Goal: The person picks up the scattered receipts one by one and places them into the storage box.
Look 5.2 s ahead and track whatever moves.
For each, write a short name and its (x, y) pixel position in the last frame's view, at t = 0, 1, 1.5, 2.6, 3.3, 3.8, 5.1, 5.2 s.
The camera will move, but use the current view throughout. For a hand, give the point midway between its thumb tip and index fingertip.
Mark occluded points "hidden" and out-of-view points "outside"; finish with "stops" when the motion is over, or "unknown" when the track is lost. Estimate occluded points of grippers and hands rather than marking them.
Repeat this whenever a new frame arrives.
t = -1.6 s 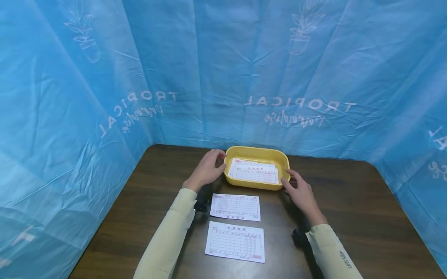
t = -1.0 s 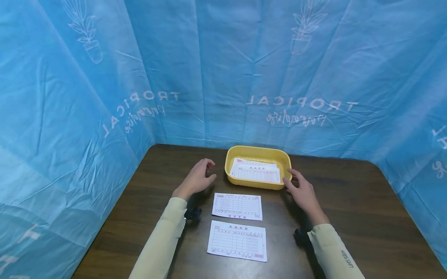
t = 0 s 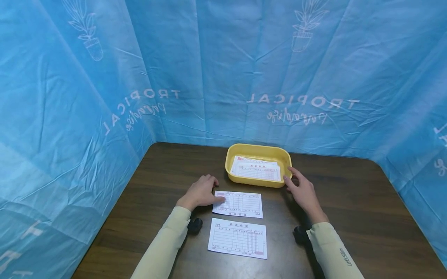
white paper receipt: (238, 205) (237, 204) (236, 196) (248, 175) (257, 166) (258, 167) stops
left hand: (222, 193) (222, 194) (220, 188) (231, 170) (239, 161) (241, 157) (228, 171) (227, 172)

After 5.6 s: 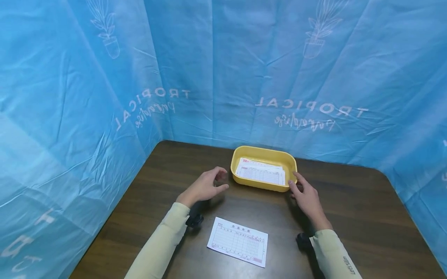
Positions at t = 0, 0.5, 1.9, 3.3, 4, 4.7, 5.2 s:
white paper receipt: (238, 242) (238, 242) (239, 242) (237, 229) (247, 210) (256, 189) (260, 174)
left hand: (228, 181) (226, 196) (223, 228) (219, 212) (229, 196) (236, 179) (240, 164)

